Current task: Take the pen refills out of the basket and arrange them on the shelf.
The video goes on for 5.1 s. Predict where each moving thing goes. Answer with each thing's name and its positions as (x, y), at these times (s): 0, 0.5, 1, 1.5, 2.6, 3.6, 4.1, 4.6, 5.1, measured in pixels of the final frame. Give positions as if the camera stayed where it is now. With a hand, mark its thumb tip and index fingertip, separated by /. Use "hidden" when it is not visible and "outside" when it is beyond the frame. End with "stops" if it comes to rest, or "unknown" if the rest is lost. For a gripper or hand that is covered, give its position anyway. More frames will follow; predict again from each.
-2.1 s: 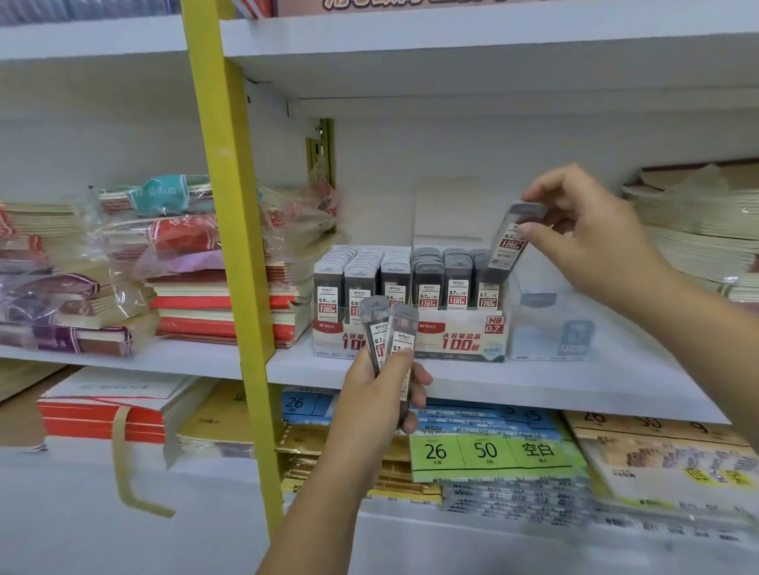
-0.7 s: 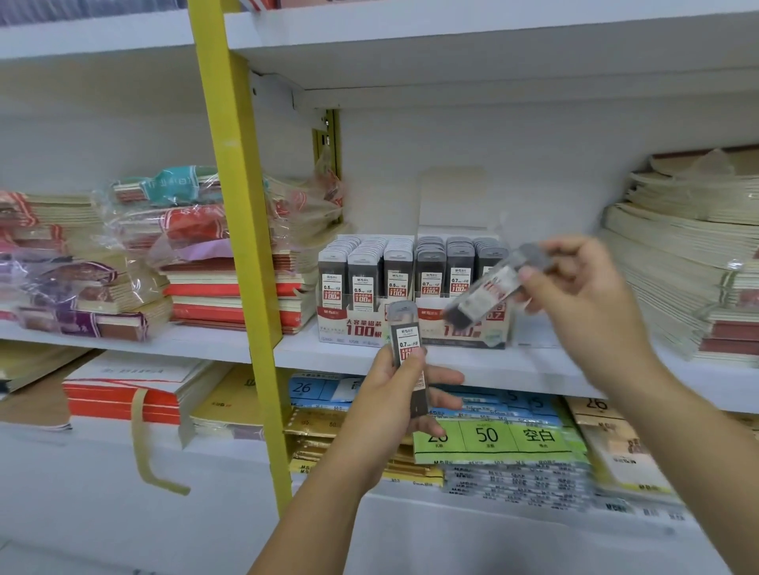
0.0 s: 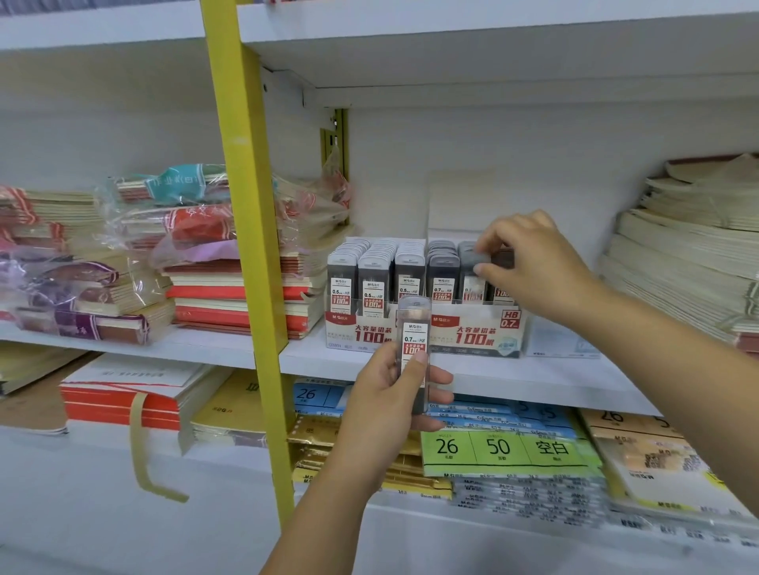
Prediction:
grey pencil lead case: (414, 350) (455, 365) (507, 299) (519, 266) hidden hidden hidden hidden (508, 284)
bunch of grey pencil lead cases: hidden hidden hidden hidden outside outside outside outside (436, 529)
left hand: (422, 348)/(429, 335) (460, 367)/(473, 361) (448, 355)/(457, 338) (468, 367)/(456, 309) outside outside outside outside (455, 565)/(451, 508)
right hand: (476, 264)/(475, 249) (464, 328)/(458, 301) (532, 269)/(540, 252) (528, 246)/(522, 230) outside outside outside outside (447, 522)/(446, 479)

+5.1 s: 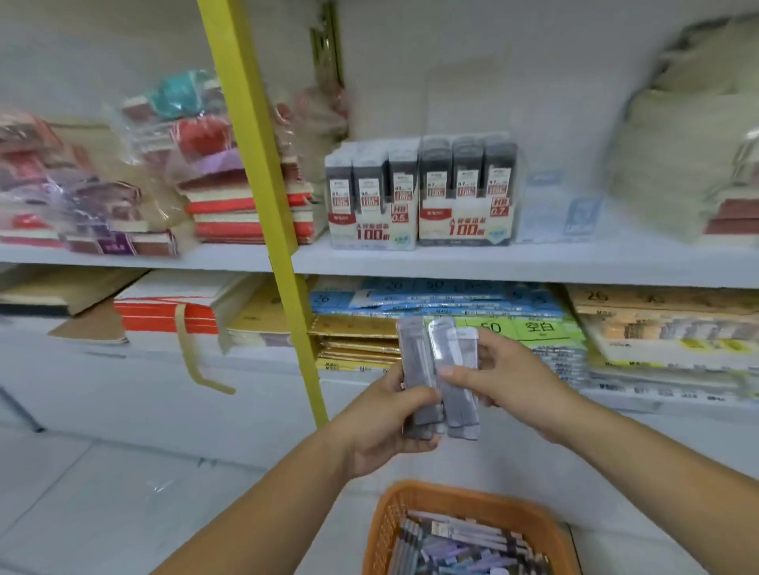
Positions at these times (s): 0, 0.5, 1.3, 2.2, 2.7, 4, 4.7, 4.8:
grey pencil lead case: (454, 373) (450, 290) (475, 275) (432, 176) (428, 167) hidden hidden hidden
grey pencil lead case: hidden (408, 292) (404, 278) (379, 240) (413, 243) (435, 181) (427, 177) (427, 177)
pale-capped pencil lead case: hidden hidden hidden hidden hidden (358, 212) (408, 225) (419, 225)
bunch of grey pencil lead cases: (431, 377) (398, 302) (391, 285) (361, 246) (383, 255) (360, 244) (397, 256) (394, 253)
left hand: (445, 399)/(445, 366) (434, 321)/(421, 288) (436, 309)/(413, 278) (402, 259)/(375, 230) (433, 280)/(404, 241) (400, 250)/(378, 227) (445, 268)/(418, 234) (446, 266)/(414, 230)
right hand: (439, 369)/(439, 339) (443, 283)/(450, 243) (471, 270)/(475, 227) (438, 158)/(433, 133) (395, 236)/(406, 192) (436, 155)/(430, 136) (427, 224)/(432, 211) (439, 226)/(435, 212)

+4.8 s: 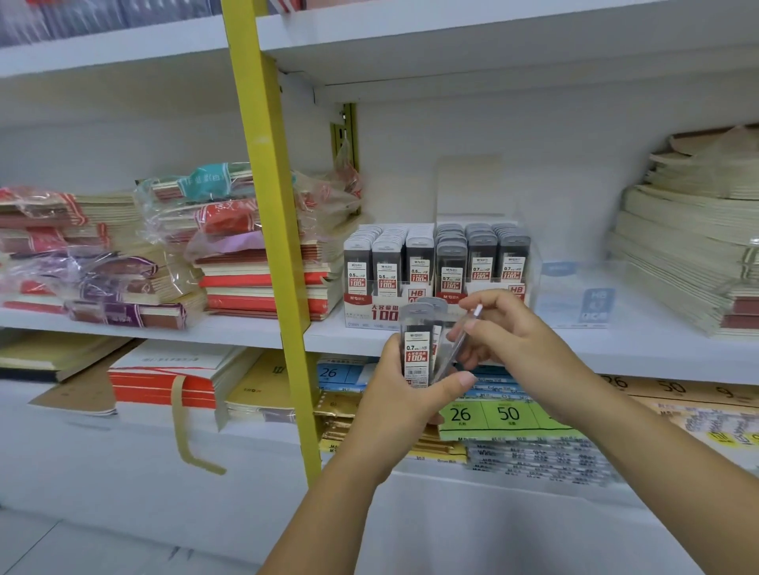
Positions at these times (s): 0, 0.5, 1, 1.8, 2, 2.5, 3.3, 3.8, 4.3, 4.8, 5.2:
pale-capped pencil lead case: (457, 341) (458, 342) (421, 227) (409, 277) stops
grey pencil lead case: hidden hidden hidden (378, 332) (391, 332) (476, 227) (461, 230) (449, 272) (443, 276) (446, 274) (438, 249)
bunch of grey pencil lead cases: (417, 350) (406, 348) (338, 338) (364, 325) (375, 327) (378, 332) (381, 327) (378, 328) (375, 325) (368, 323) (403, 324)
left hand: (473, 368)/(437, 325) (444, 366)/(427, 339) (348, 335)/(349, 319) (386, 338)/(382, 319) (402, 340)/(397, 321) (379, 330)/(386, 318) (382, 324)/(387, 312) (380, 325)/(384, 311) (377, 322)/(382, 310) (370, 319)/(374, 304) (403, 326)/(411, 312)
right hand: (461, 320)/(456, 306) (464, 328)/(458, 294) (433, 219)/(436, 197) (426, 253)/(418, 238) (395, 307)/(389, 277) (495, 210)/(494, 187) (471, 206)/(463, 183) (453, 242)/(447, 233) (422, 249)/(410, 234) (419, 234)/(414, 229) (401, 297)/(388, 263)

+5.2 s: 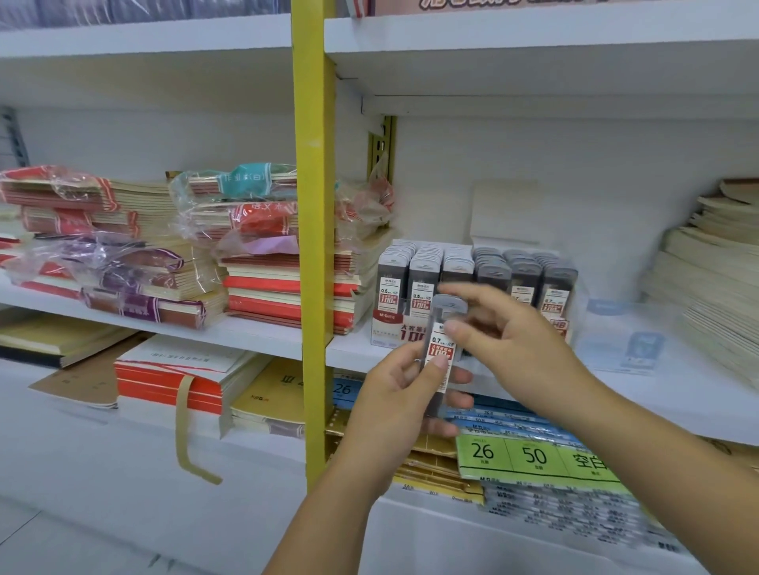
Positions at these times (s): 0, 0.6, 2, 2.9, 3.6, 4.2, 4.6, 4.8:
bunch of grey pencil lead cases: (441, 351) (508, 273) hidden hidden hidden (490, 299) stops
pale-capped pencil lead case: hidden hidden outside outside outside outside (556, 462) (560, 451)
bunch of grey pencil lead cases: hidden hidden outside outside outside outside (515, 455) (481, 448)
left hand: (440, 352)/(449, 338) (449, 347)/(428, 289) outside outside outside outside (520, 440)/(523, 425) (496, 437)/(483, 415)
right hand: (442, 321)/(432, 284) (517, 252)/(510, 223) outside outside outside outside (521, 448)/(503, 413) (546, 422)/(519, 398)

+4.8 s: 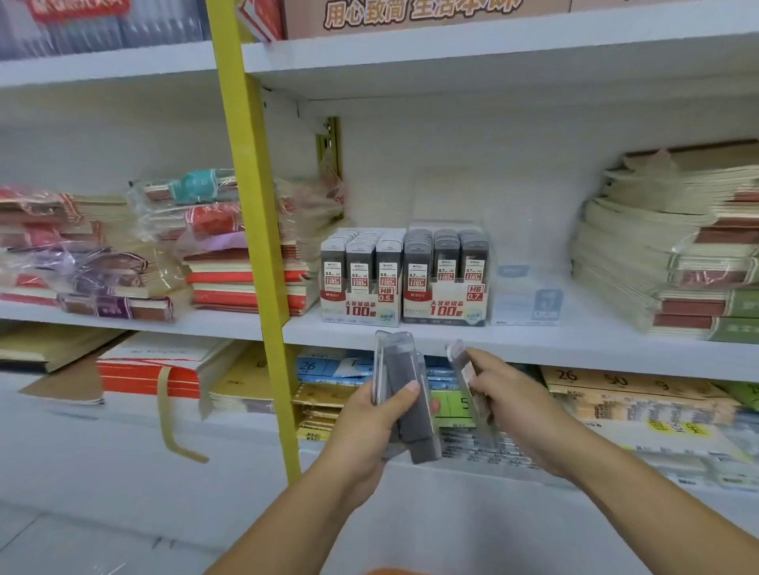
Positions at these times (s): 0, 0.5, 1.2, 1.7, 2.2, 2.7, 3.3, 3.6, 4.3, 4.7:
pale-capped pencil lead case: (472, 391) (439, 370) (390, 239) (383, 279) stops
grey pencil lead case: hidden hidden hidden (334, 337) (398, 339) (430, 347) (460, 235) (443, 272) stops
grey pencil lead case: hidden hidden hidden hidden (361, 364) (385, 373) (379, 333) (380, 331) (411, 348) (453, 328)
bunch of grey pencil lead cases: (406, 394) (392, 367) (307, 318) (312, 318) (346, 327) (373, 341) (363, 315) (364, 312) (393, 330) (402, 339)
left hand: (418, 384)/(413, 370) (406, 355)/(403, 343) (321, 307)/(309, 294) (342, 316)/(338, 301) (385, 338)/(381, 324) (405, 358)/(399, 336) (392, 320)/(392, 315) (394, 317)/(392, 310) (430, 342)/(431, 333) (434, 349)/(434, 345)
right hand: (456, 368)/(435, 351) (437, 364)/(446, 306) (385, 238)/(386, 202) (371, 269)/(365, 249) (411, 318)/(411, 293) (443, 307)/(429, 289) (466, 216)/(469, 190) (444, 253)/(444, 245) (420, 323)/(416, 324) (466, 312)/(455, 301)

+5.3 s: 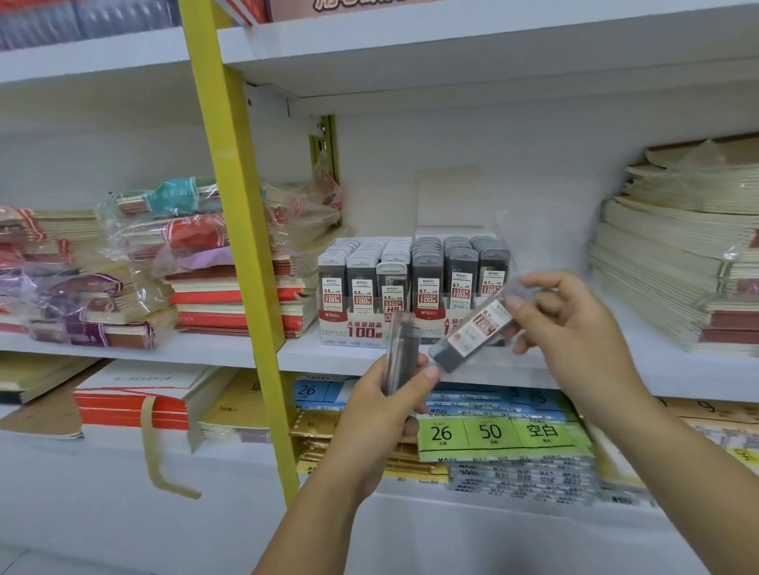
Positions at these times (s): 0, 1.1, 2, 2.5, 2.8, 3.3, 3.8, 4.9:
grey pencil lead case: (479, 328) (459, 281) (459, 281) (459, 281) (459, 281) (459, 281) (459, 281) hidden
grey pencil lead case: hidden (428, 373) (452, 386) (496, 285) (471, 255) (488, 279) (490, 280) hidden
bunch of grey pencil lead cases: (400, 357) (407, 361) (378, 359) (387, 346) (393, 348) (398, 348) (439, 359) (464, 267)
left hand: (437, 368)/(433, 355) (435, 364)/(445, 353) (425, 379)/(411, 354) (395, 342)/(407, 335) (407, 356)/(400, 341) (413, 356)/(405, 340) (408, 358)/(405, 345) (399, 344)/(401, 308)
right hand: (507, 295)/(513, 285) (441, 334)/(428, 323) (476, 396)/(466, 363) (493, 283)/(511, 222) (471, 247)/(492, 211) (480, 274)/(477, 240) (468, 357)/(472, 346) (463, 275)/(471, 228)

